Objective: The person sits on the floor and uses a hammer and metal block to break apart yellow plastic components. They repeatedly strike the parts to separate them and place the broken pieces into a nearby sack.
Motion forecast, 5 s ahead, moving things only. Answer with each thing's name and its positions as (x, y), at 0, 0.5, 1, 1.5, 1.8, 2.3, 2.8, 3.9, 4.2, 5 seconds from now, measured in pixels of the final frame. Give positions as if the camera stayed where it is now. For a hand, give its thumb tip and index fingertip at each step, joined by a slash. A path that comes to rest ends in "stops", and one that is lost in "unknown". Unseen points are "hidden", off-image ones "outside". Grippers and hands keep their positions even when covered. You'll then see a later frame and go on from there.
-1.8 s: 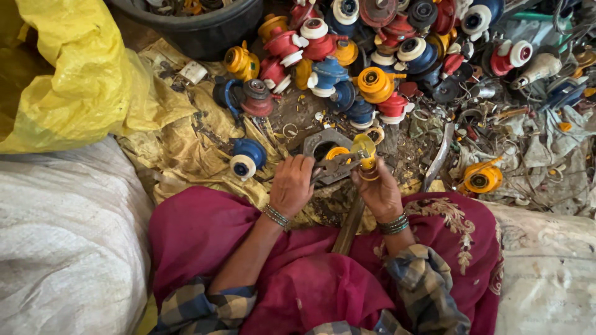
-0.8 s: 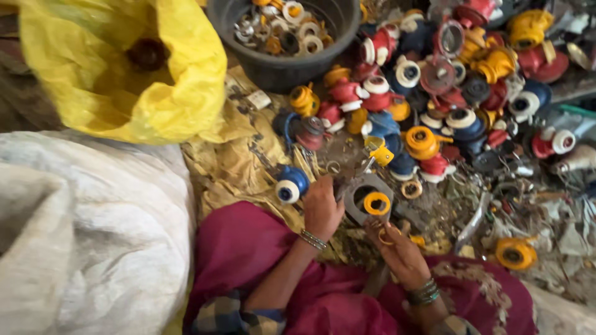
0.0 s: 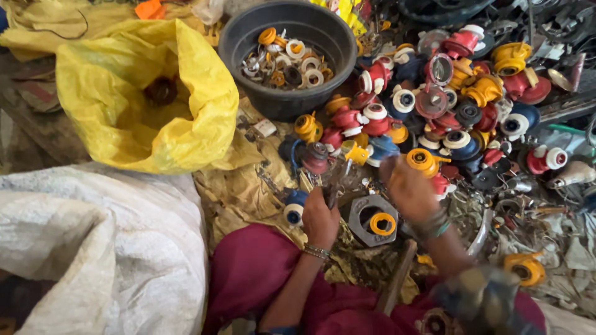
metal pliers: (337, 184) (335, 190) (343, 193) (337, 189) (340, 197) (344, 197) (364, 205) (340, 215) (338, 199) (342, 249)
broken yellow regulator body: (357, 152) (354, 159) (364, 165) (357, 165) (363, 172) (366, 176) (392, 183) (358, 206) (353, 200) (341, 189)
left hand: (335, 196)/(326, 194) (336, 197)/(324, 194) (342, 204)/(331, 201) (339, 202)/(327, 200) (342, 206)/(329, 206) (345, 208)/(332, 208) (347, 218)/(346, 210) (342, 218)/(343, 217) (336, 209)/(329, 201) (346, 194)/(339, 184)
right hand: (393, 173)/(393, 164) (460, 80)/(462, 81) (389, 220)/(387, 208) (431, 197)/(432, 190) (428, 258)/(431, 256) (448, 198)/(457, 193) (418, 234)/(424, 225) (425, 248)/(430, 240) (416, 245)/(422, 240) (405, 247)/(409, 237)

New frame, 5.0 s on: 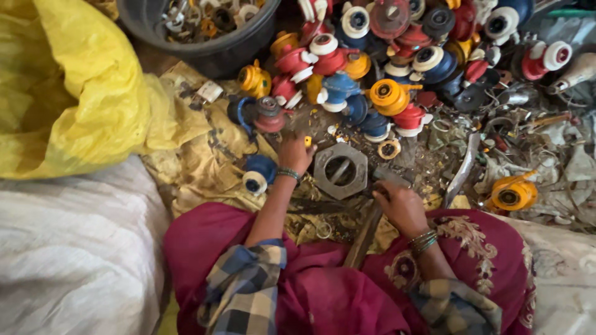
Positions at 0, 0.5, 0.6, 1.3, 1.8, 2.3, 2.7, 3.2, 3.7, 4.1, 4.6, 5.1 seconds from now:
broken yellow regulator body: (306, 141) (301, 120) (310, 136) (289, 123) (282, 136) (284, 144) (196, 135) (140, 174) (150, 206) (12, 80) hidden hidden
left hand: (312, 146)/(303, 136) (291, 121)/(297, 121) (298, 131)/(299, 133) (277, 120)/(296, 140) (290, 133)/(291, 157) (284, 133)/(296, 147) (159, 125)/(198, 127) (127, 154)/(151, 163) (135, 168)/(166, 194) (16, 114)/(41, 89) (257, 147)/(245, 142) (273, 170)/(261, 149)

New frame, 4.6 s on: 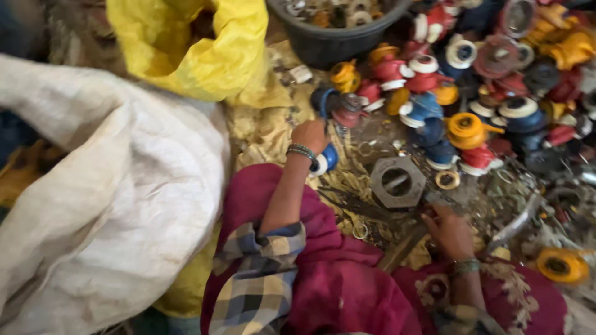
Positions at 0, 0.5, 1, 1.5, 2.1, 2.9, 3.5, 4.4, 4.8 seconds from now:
blue regulator with white knob: (322, 159) (325, 156) (443, 19) (462, 21) stops
yellow gas regulator with nozzle: (561, 265) (561, 265) (561, 265) (561, 265) (561, 265) (561, 265) (568, 258) (439, 178) (435, 180)
left hand: (330, 136)/(321, 129) (335, 163)/(329, 141) (453, 20)/(453, 19) (386, 187)/(385, 180) (396, 166)/(396, 161) (402, 175)/(402, 166) (402, 177)/(402, 167) (425, 181)/(428, 174) (420, 174)/(420, 179)
right hand: (423, 216)/(428, 206) (421, 215)/(427, 203) (412, 216)/(420, 203) (412, 215)/(421, 201) (566, 208)/(583, 210) (565, 250)/(583, 259) (580, 245)/(594, 250) (463, 178)/(451, 180) (457, 179)/(442, 185)

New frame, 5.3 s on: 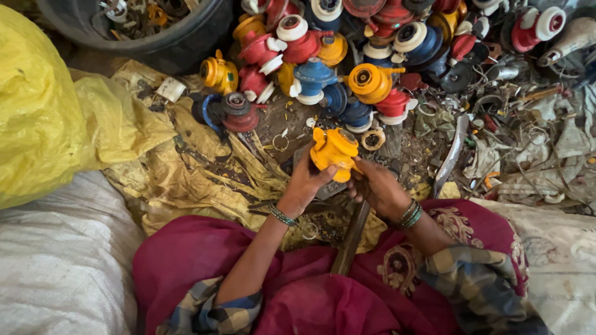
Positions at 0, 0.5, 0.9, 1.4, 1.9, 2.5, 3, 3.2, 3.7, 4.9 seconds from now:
yellow gas regulator with nozzle: (334, 154) (335, 166) (347, 191) (294, 163) (289, 163) (285, 169) (285, 162) (288, 162) (288, 163) (287, 158)
wooden-handled hammer: (357, 223) (357, 223) (357, 223) (362, 203) (372, 203) (321, 193) (326, 182) (337, 179) (335, 178) (377, 179)
left hand: (333, 167)/(328, 138) (342, 177)/(326, 141) (347, 202)/(350, 161) (285, 146)/(280, 147) (283, 143)/(282, 149) (286, 148)/(282, 148) (284, 146)/(283, 145) (284, 143)/(282, 147) (284, 142)/(281, 142) (286, 150)/(277, 137)
right hand: (360, 158)/(358, 175) (369, 159)/(359, 170) (372, 169)/(374, 180) (368, 206)/(366, 197) (364, 201)/(362, 203) (321, 226)/(336, 193) (328, 214)/(344, 187) (335, 223)/(353, 195) (330, 211)/(348, 180) (352, 222)/(381, 190)

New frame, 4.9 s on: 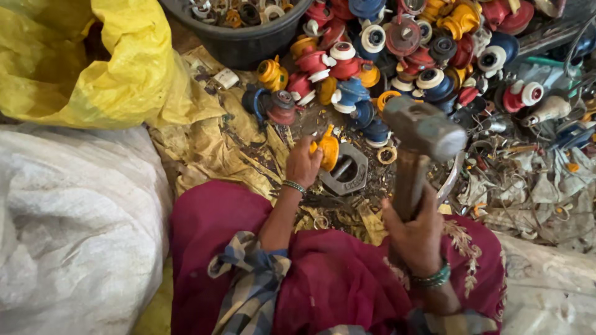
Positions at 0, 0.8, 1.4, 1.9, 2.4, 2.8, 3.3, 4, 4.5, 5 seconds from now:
yellow gas regulator with nozzle: (326, 151) (332, 151) (330, 151) (332, 154) (332, 152) (335, 152) (335, 157) (339, 153) (333, 153) (334, 157)
wooden-handled hammer: (413, 167) (354, 174) (362, 172) (443, 155) (475, 152) (391, 180) (401, 168) (398, 164) (383, 196) (442, 172)
left hand: (319, 149)/(312, 138) (321, 148)/(318, 147) (320, 146)/(318, 140) (321, 148)/(318, 145) (323, 147)/(320, 143) (325, 147)/(322, 138) (325, 151)/(322, 146) (330, 151)/(326, 146) (327, 145)/(319, 142) (327, 145)/(320, 142)
right hand: (384, 203)/(412, 179) (351, 203)/(367, 187) (366, 193)/(382, 183) (394, 185)/(412, 179) (424, 189)/(441, 182) (377, 200)/(393, 183) (386, 195)/(402, 183) (387, 192)/(401, 188) (374, 222)/(387, 217) (401, 206)/(416, 195)

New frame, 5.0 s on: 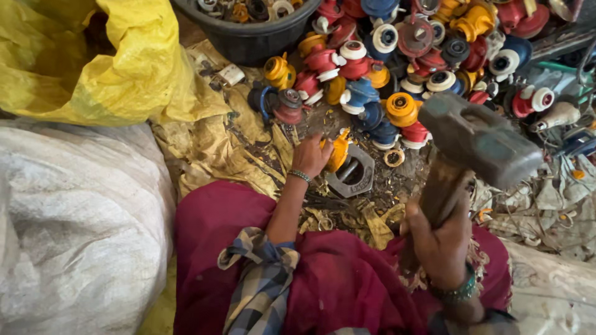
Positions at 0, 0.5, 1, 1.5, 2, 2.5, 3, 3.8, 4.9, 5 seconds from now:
yellow gas regulator with nozzle: (336, 152) (337, 150) (337, 148) (333, 146) (336, 146) (330, 140) (336, 146) stops
wooden-handled hammer: (453, 175) (433, 176) (400, 186) (383, 188) (397, 220) (393, 220) (411, 196) (422, 170) (519, 164) (493, 167)
right hand: (407, 207)/(423, 196) (409, 215)/(421, 206) (392, 211)/(404, 203) (383, 212)/(396, 203) (389, 223)/(391, 228) (387, 223)/(391, 229) (402, 218)/(408, 215) (414, 204)/(421, 200) (477, 200)/(478, 185) (453, 199)/(459, 185)

